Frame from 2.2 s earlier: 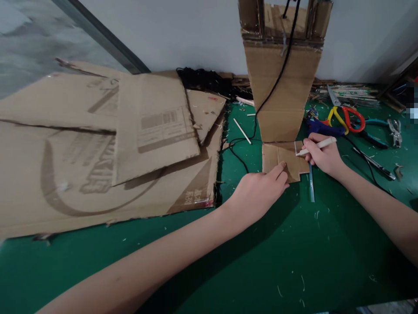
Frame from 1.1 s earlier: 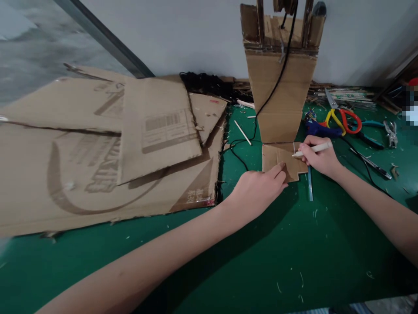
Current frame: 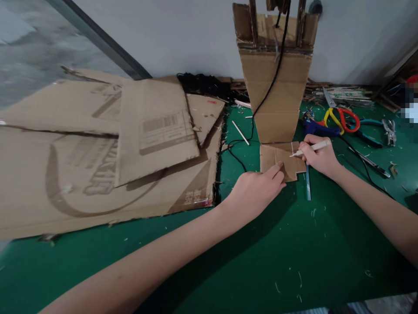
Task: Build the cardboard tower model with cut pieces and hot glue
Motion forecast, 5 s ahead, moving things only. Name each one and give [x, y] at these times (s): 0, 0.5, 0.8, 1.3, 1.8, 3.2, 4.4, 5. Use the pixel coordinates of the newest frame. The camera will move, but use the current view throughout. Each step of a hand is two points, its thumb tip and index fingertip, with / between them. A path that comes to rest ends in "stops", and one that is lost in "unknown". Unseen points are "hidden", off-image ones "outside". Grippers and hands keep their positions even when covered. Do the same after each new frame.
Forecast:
white marker pen: [310, 149] [308, 151] [319, 144] [320, 165] [305, 175] [240, 141] stops
small notched cardboard piece: [282, 160] [282, 160] [282, 160] [282, 160] [282, 160] [282, 160] [153, 26] hidden
scissors with yellow and red handles: [336, 114] [336, 114] [336, 114] [336, 114] [336, 114] [335, 115] [362, 91] [308, 166]
left hand: [280, 184]/[276, 178] [280, 184]/[276, 178] [283, 186]/[275, 180] [284, 172]/[271, 173] [289, 191]/[272, 191] [263, 156]/[261, 153] [227, 121]/[216, 122] [260, 81]/[247, 108]
right hand: [298, 144]/[305, 154] [296, 146]/[304, 157] [303, 136]/[308, 148] [295, 157]/[303, 170] [281, 171]/[295, 184] [337, 128]/[345, 121] [343, 110]/[347, 113] [303, 187]/[315, 181]

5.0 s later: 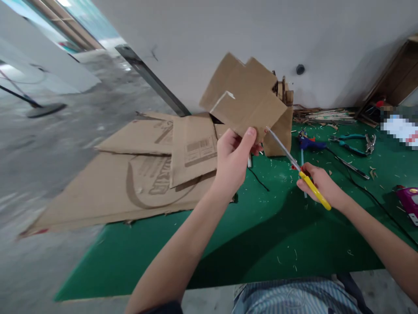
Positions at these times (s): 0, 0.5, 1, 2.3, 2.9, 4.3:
small notched cardboard piece: [243, 98] [253, 105] [259, 109] [254, 106] [259, 106] [266, 108]
scissors with yellow and red handles: [300, 171] [290, 168] [291, 174] [290, 175] stops
left hand: [259, 127]/[254, 137] [259, 135]/[254, 144] [263, 138]/[256, 148] [260, 138]/[254, 152] [265, 140]/[255, 155] [271, 144]/[257, 152]
right hand: [293, 184]/[303, 181] [281, 180]/[291, 180] [282, 185]/[291, 183] [287, 186]/[294, 185] [286, 187]/[291, 185] [282, 195]/[288, 188]

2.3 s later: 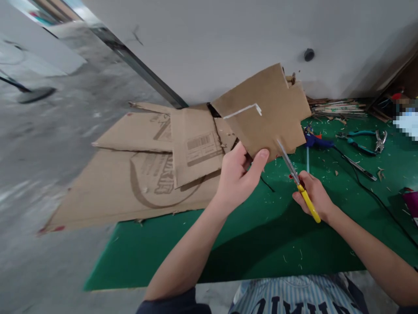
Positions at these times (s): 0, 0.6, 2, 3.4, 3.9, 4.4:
small notched cardboard piece: [263, 112] [269, 112] [276, 115] [278, 119] [277, 122] [276, 119]
left hand: [269, 149]/[262, 162] [275, 153]/[264, 165] [281, 156]/[265, 161] [284, 156]/[270, 161] [282, 156]/[270, 162] [279, 153]/[266, 159]
right hand: [293, 190]/[301, 188] [293, 191]/[297, 188] [289, 200]/[294, 190] [294, 202]/[292, 188] [293, 194]/[294, 188] [290, 201]/[290, 184]

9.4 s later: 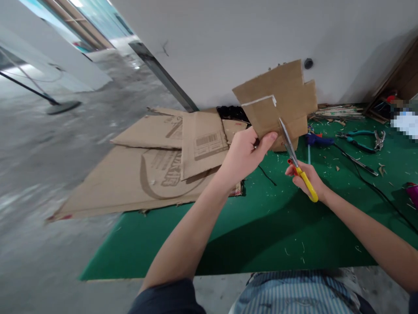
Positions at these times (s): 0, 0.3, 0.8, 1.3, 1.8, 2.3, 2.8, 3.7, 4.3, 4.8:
small notched cardboard piece: [277, 103] [283, 110] [287, 113] [288, 116] [291, 116] [291, 115] [287, 118] [288, 120] [296, 124] [291, 123]
left hand: [274, 133]/[263, 148] [279, 137]/[266, 152] [282, 141]/[269, 155] [282, 142]/[269, 155] [284, 144]/[272, 157] [284, 142]/[269, 156] [280, 137]/[267, 150] [281, 138]/[275, 148] [286, 144]/[274, 157] [282, 139]/[269, 153]

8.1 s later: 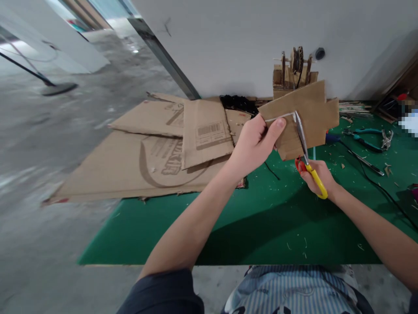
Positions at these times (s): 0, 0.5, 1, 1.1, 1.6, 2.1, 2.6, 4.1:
small notched cardboard piece: [300, 118] [301, 118] [300, 118] [300, 118] [303, 120] [300, 119] [302, 119] [308, 130]
left hand: [288, 118]/[273, 138] [292, 119]/[268, 141] [291, 119]/[265, 141] [291, 118]/[265, 141] [292, 120]/[272, 141] [292, 120]/[275, 140] [291, 120]/[276, 138] [298, 128]/[282, 146]

